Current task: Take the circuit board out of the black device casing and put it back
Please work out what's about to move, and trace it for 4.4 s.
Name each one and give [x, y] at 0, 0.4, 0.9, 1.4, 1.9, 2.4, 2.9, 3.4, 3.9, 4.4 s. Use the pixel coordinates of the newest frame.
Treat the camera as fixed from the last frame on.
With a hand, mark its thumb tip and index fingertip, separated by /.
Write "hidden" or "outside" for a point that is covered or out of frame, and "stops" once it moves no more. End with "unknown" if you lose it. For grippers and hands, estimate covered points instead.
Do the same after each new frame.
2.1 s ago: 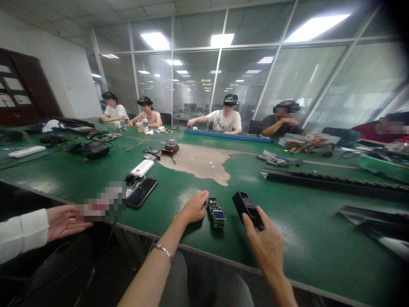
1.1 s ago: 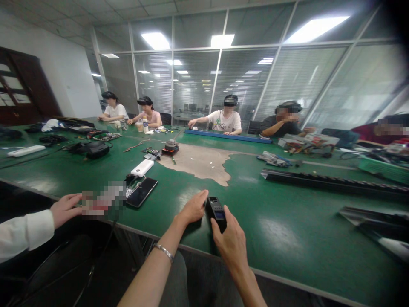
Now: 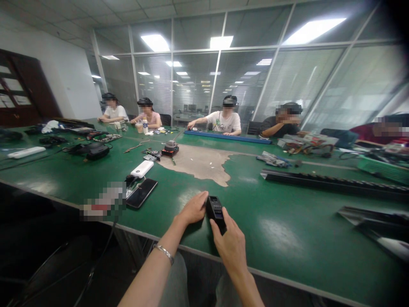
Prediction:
black device casing: [216, 213] [236, 202] [247, 218] [246, 218] [246, 218] [246, 214] [221, 206] [217, 210] [216, 215] [216, 215]
right hand: [215, 221]/[223, 208] [235, 212]/[247, 201] [245, 224]/[257, 214] [244, 226]/[261, 214] [243, 224]/[258, 212] [244, 220]/[254, 211] [219, 211]/[227, 201] [215, 216]/[224, 205] [213, 223]/[225, 209] [212, 221]/[224, 208]

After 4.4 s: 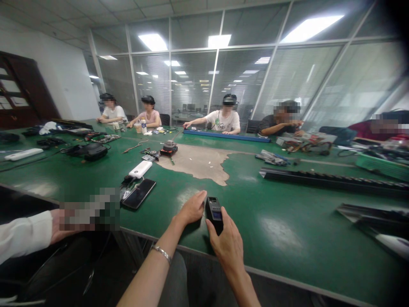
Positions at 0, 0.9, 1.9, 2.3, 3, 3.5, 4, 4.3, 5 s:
black device casing: [215, 214] [240, 212] [239, 216] [238, 215] [217, 208] [215, 214] [215, 214] [215, 214] [238, 211]
right hand: [211, 220]/[222, 207] [239, 217]/[251, 208] [235, 221]/[255, 212] [236, 221]/[249, 210] [215, 214]/[226, 201] [213, 223]/[223, 209] [211, 222]/[226, 208] [213, 220]/[224, 207] [236, 218]/[250, 209]

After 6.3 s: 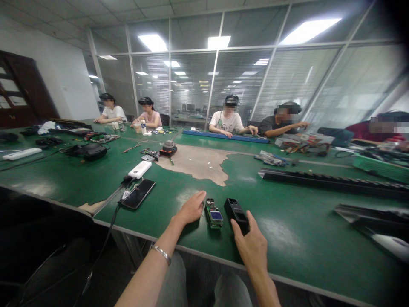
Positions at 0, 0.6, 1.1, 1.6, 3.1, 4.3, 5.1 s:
black device casing: [236, 216] [216, 206] [213, 215] [212, 212] [239, 215] [215, 206] [213, 213]
right hand: [234, 220]/[249, 211] [215, 214]/[226, 203] [211, 225]/[224, 209] [209, 220]/[218, 207] [235, 220]/[250, 210] [212, 211]/[222, 201] [209, 222]/[220, 207]

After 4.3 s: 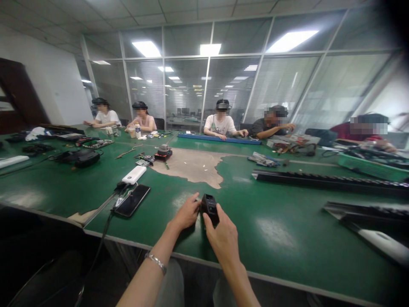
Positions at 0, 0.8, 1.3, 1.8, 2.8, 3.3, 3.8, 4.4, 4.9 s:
black device casing: [210, 210] [208, 217] [208, 215] [233, 211] [231, 218] [220, 207] [209, 213] [209, 216] [234, 209]
left hand: [198, 208]/[205, 203] [199, 205]/[204, 199] [200, 204]/[203, 197] [200, 206]/[202, 197] [199, 206]/[204, 201] [197, 206]/[203, 197] [199, 203]/[201, 195] [197, 203]/[200, 194] [198, 205]/[202, 198]
right hand: [208, 215]/[217, 204] [204, 226]/[215, 210] [207, 221]/[215, 209] [232, 216]/[243, 206] [228, 225]/[241, 212] [218, 216]/[228, 203] [208, 219]/[215, 206] [207, 224]/[215, 210] [232, 215]/[242, 204]

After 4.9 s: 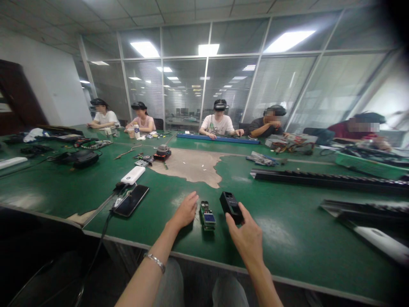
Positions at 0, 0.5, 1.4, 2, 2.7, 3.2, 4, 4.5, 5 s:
black device casing: [231, 207] [233, 217] [220, 207] [207, 214] [206, 215] [224, 204] [234, 217] [231, 216] [210, 208]
right hand: [229, 213]/[240, 202] [232, 223]/[241, 211] [219, 214]/[229, 202] [205, 219]/[214, 207] [203, 223]/[215, 210] [222, 211]/[234, 200] [231, 223]/[245, 213] [230, 221]/[241, 211] [208, 215]/[218, 204]

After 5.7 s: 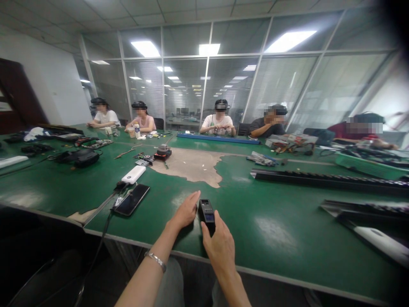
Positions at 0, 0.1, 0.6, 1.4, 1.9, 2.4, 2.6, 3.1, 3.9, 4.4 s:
black device casing: [207, 215] [207, 215] [208, 213] [234, 217] [232, 217] [217, 206] [211, 208] [207, 214] [208, 213] [228, 210]
left hand: [195, 206]/[201, 192] [194, 206]/[203, 194] [195, 205]/[201, 195] [197, 205]/[204, 201] [198, 207]/[204, 202] [198, 209]/[204, 202] [193, 209]/[203, 198] [194, 206]/[202, 197] [194, 205]/[202, 196] [197, 207]/[204, 202]
right hand: [206, 222]/[215, 211] [205, 223]/[215, 211] [206, 220]/[215, 208] [233, 222]/[243, 214] [230, 223]/[243, 212] [216, 212]/[225, 201] [209, 213]/[218, 201] [205, 220]/[214, 207] [207, 218]/[217, 207] [227, 216]/[238, 206]

